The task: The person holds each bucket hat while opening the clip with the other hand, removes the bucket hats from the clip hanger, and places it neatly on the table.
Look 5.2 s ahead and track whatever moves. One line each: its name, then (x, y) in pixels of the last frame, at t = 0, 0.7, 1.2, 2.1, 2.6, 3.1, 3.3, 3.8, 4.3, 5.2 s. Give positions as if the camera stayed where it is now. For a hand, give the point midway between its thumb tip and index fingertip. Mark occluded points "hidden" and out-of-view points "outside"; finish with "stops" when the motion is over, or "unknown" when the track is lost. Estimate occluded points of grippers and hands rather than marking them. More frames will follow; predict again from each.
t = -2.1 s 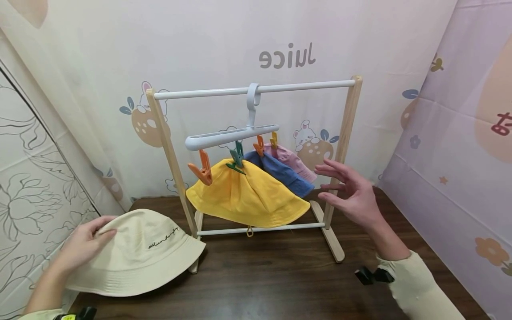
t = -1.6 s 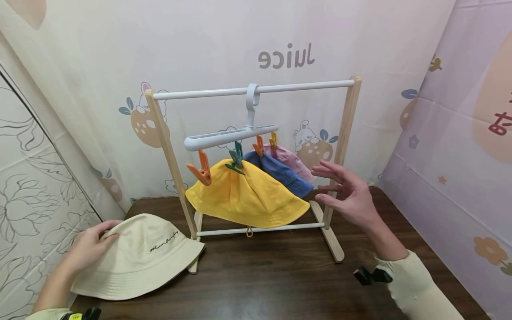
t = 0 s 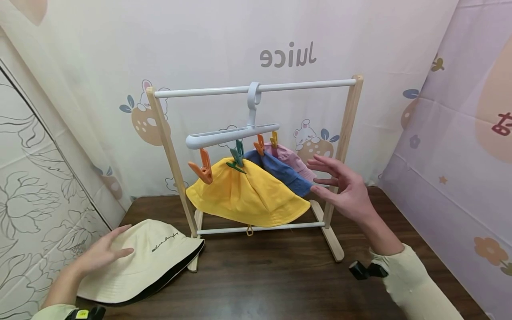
left hand: (137, 237) (137, 246) (137, 243) (138, 237) (138, 232) (138, 229) (141, 226) (141, 220) (145, 218) (157, 218)
right hand: (322, 172) (322, 173) (322, 169) (314, 176) (308, 176) (308, 173) (308, 172) (306, 171) (303, 171) (297, 172)

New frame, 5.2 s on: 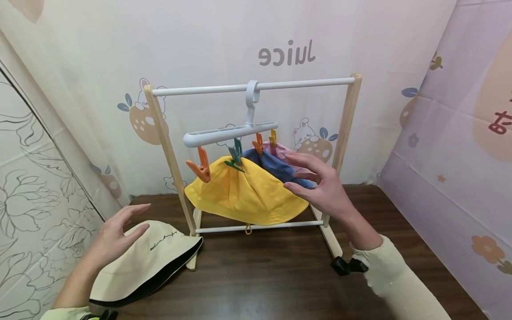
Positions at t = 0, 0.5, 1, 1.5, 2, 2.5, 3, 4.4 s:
left hand: (155, 217) (164, 217) (169, 214) (177, 213) (181, 211) (188, 206) (192, 202) (201, 186)
right hand: (295, 171) (291, 171) (290, 169) (286, 168) (282, 166) (279, 165) (274, 164) (259, 158)

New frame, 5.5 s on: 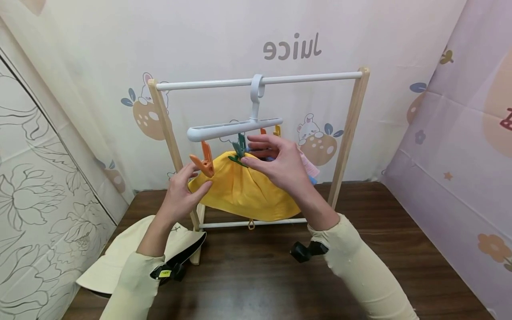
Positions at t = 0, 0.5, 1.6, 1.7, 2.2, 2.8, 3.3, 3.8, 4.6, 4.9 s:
left hand: (217, 174) (219, 175) (226, 174) stops

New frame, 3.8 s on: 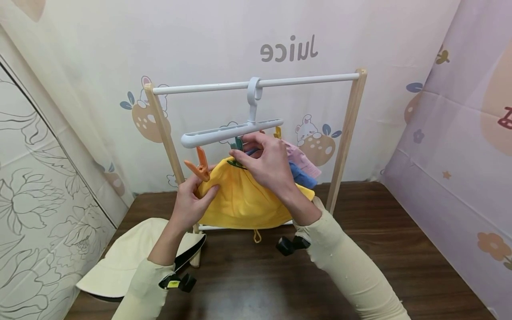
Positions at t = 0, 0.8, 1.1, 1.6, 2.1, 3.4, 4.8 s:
yellow bucket hat: (246, 196) (248, 198) (248, 199) (248, 199) (248, 200) (249, 205) (243, 215)

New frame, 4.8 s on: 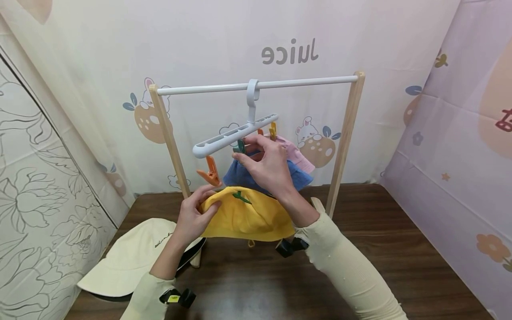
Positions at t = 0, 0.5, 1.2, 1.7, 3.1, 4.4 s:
pale blue clip hanger with colored clips: (241, 133) (240, 133) (238, 131) (234, 128) (231, 122) (228, 121)
left hand: (226, 195) (228, 196) (228, 198) (228, 199) (229, 203) (225, 206)
right hand: (244, 148) (243, 148) (243, 146) (238, 145) (236, 151) (247, 160)

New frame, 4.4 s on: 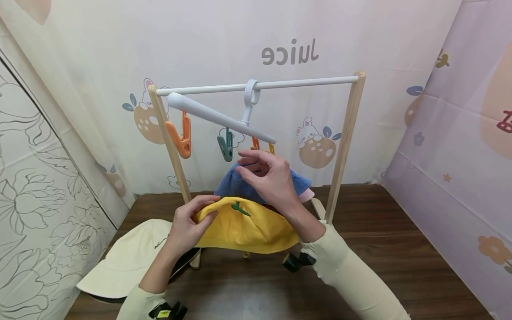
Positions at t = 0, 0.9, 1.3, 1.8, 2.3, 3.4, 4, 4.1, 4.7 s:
yellow bucket hat: (241, 226) (237, 227) (234, 228) (231, 230) (227, 233) (215, 239) (207, 244) (206, 245) (207, 251)
left hand: (224, 207) (217, 209) (213, 211) (209, 212) (206, 214) (192, 220) (183, 225) (182, 226) (184, 231)
right hand: (246, 161) (255, 165) (259, 166) (266, 167) (274, 167) (292, 170) (298, 173) stops

